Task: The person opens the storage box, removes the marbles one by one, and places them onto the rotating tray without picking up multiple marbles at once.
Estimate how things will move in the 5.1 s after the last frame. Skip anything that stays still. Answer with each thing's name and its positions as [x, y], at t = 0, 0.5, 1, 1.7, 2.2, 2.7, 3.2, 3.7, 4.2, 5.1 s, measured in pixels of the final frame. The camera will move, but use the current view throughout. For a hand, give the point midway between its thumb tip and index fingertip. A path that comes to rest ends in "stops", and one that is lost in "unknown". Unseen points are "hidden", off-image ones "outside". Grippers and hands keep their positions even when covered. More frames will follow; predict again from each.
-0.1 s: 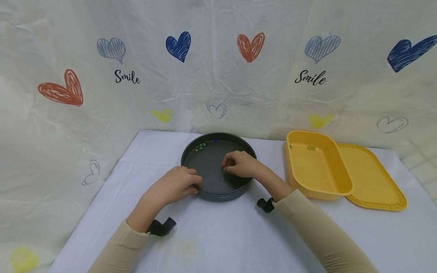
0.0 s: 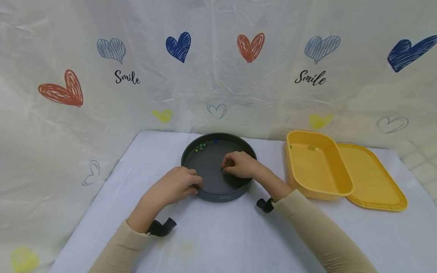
clear glass marble: [223, 169] [216, 177] [216, 177] [216, 177] [216, 177] hidden hidden hidden hidden hidden
right hand: [230, 170] [231, 166] [245, 154] [283, 136] [296, 141] [296, 144] [304, 148] [299, 151] [299, 146] [293, 138]

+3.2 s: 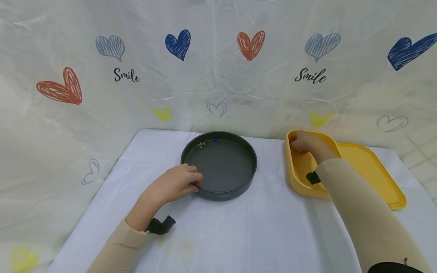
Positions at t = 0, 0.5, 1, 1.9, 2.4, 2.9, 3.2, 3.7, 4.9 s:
green glass marble: hidden hidden [292, 144] hidden hidden hidden hidden hidden [223, 170]
right hand: [304, 146] [299, 149] [299, 145] [293, 136] [278, 142] [260, 150] [251, 155] [240, 163] [230, 171]

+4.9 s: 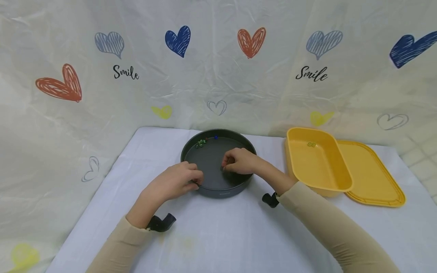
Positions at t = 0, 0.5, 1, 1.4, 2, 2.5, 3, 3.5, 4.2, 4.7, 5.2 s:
green glass marble: [223, 168] [213, 179] [213, 179] [213, 179] [213, 179] hidden hidden hidden hidden hidden hidden
right hand: [230, 169] [237, 162] [262, 145] [283, 138] [310, 143] [310, 146] [312, 147] [307, 146] [285, 141] [266, 146] [253, 151]

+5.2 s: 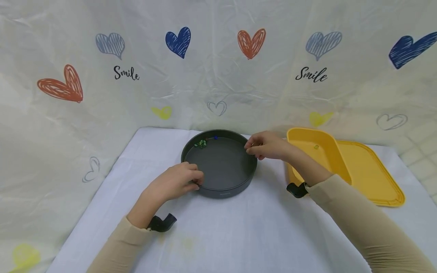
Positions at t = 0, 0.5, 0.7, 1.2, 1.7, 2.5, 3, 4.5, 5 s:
right hand: [253, 151] [245, 155] [241, 156] [233, 162] [229, 169] [236, 163] [266, 145] [309, 146] [311, 149]

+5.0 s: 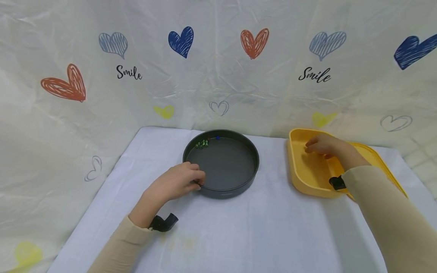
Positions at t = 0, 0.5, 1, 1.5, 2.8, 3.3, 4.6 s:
right hand: [313, 150] [317, 148] [311, 140] [302, 142] [313, 186] [311, 180] [253, 137]

